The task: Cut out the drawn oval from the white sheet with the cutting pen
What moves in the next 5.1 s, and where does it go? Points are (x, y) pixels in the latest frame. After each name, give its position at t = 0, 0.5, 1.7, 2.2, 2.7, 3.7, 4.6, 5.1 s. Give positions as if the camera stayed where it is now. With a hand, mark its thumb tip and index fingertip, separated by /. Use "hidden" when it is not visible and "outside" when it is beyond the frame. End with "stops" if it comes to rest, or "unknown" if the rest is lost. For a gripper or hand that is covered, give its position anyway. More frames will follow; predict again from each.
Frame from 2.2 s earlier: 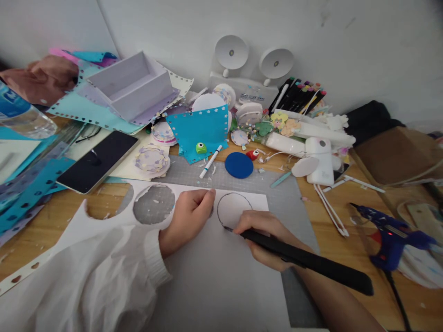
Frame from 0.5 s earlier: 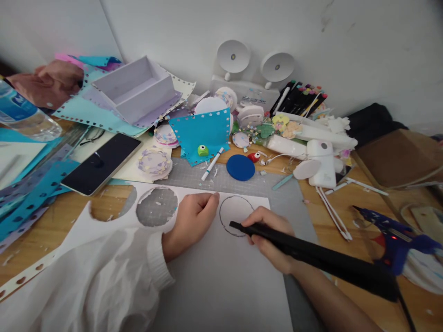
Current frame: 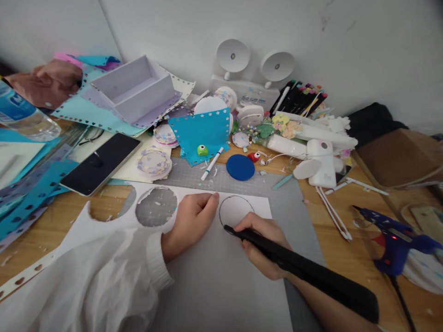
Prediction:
black cutting pen: (298, 266) (307, 269) (304, 268) (291, 276) (300, 274) (297, 203) (309, 193) (311, 195)
white sheet with oval cutouts: (199, 271) (199, 270) (200, 271) (200, 271) (200, 273) (188, 280) (191, 266) (191, 265)
left hand: (216, 194)/(202, 213) (217, 194)/(202, 213) (218, 194)/(204, 213) (217, 194)/(203, 213) (217, 194)/(204, 215) (241, 256)/(243, 250) (244, 267)/(253, 259) (248, 260)/(258, 244)
right hand: (250, 245)/(238, 238) (253, 243)/(244, 240) (248, 239)/(243, 234) (242, 247)/(236, 240) (253, 253)/(245, 249) (266, 183)/(263, 179) (286, 182)/(268, 180) (287, 182)/(273, 182)

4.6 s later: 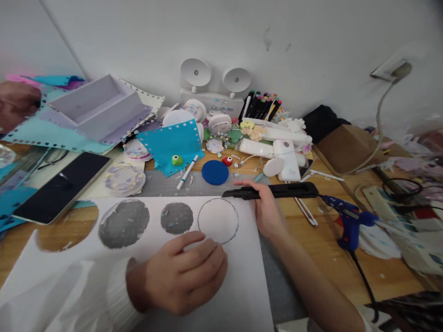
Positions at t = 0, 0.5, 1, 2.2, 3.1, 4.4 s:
black cutting pen: (271, 191) (273, 192) (273, 195) (269, 216) (271, 222) (274, 214)
left hand: (215, 271)/(225, 262) (220, 263)/(231, 246) (217, 258)/(236, 237) (213, 242)/(220, 209) stops
right hand: (252, 183)/(238, 183) (253, 183)/(242, 185) (251, 186)/(241, 187) (234, 203)/(235, 208) (236, 210)/(241, 213) (242, 211)/(244, 215)

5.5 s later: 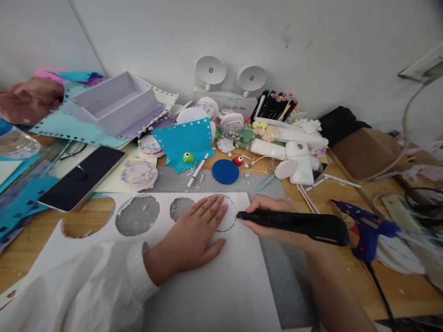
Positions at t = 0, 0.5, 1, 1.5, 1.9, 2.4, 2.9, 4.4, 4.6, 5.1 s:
black cutting pen: (291, 222) (296, 226) (298, 225) (295, 224) (295, 224) (292, 226) (313, 214) (292, 199) (279, 206) (276, 211)
left hand: (223, 242)/(229, 208) (223, 242)/(228, 208) (223, 241)/(229, 208) (223, 241)/(229, 208) (223, 242)/(228, 208) (223, 242)/(228, 208) (221, 241)/(236, 216) (229, 245)/(226, 202) (228, 248)/(227, 201) unknown
right hand: (247, 222)/(252, 218) (251, 217)/(257, 218) (250, 218)/(255, 218) (249, 219)/(255, 218) (248, 220)/(254, 219) (246, 221)/(251, 221) (257, 209)/(269, 217) (273, 200)/(275, 203) (253, 206)/(265, 215) (240, 215)/(251, 217)

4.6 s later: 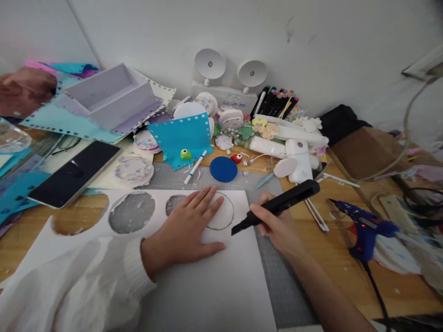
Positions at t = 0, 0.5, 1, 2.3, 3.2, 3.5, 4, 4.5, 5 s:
black cutting pen: (277, 205) (274, 210) (276, 212) (267, 199) (278, 202) (272, 218) (270, 234) (271, 243) (266, 248)
right hand: (250, 205)/(263, 214) (237, 214)/(249, 216) (236, 218)/(247, 218) (237, 217)/(245, 210) (246, 205)/(260, 213) (232, 213)/(237, 217) (222, 225)/(221, 222) (225, 224)/(223, 222) (220, 229)/(218, 226)

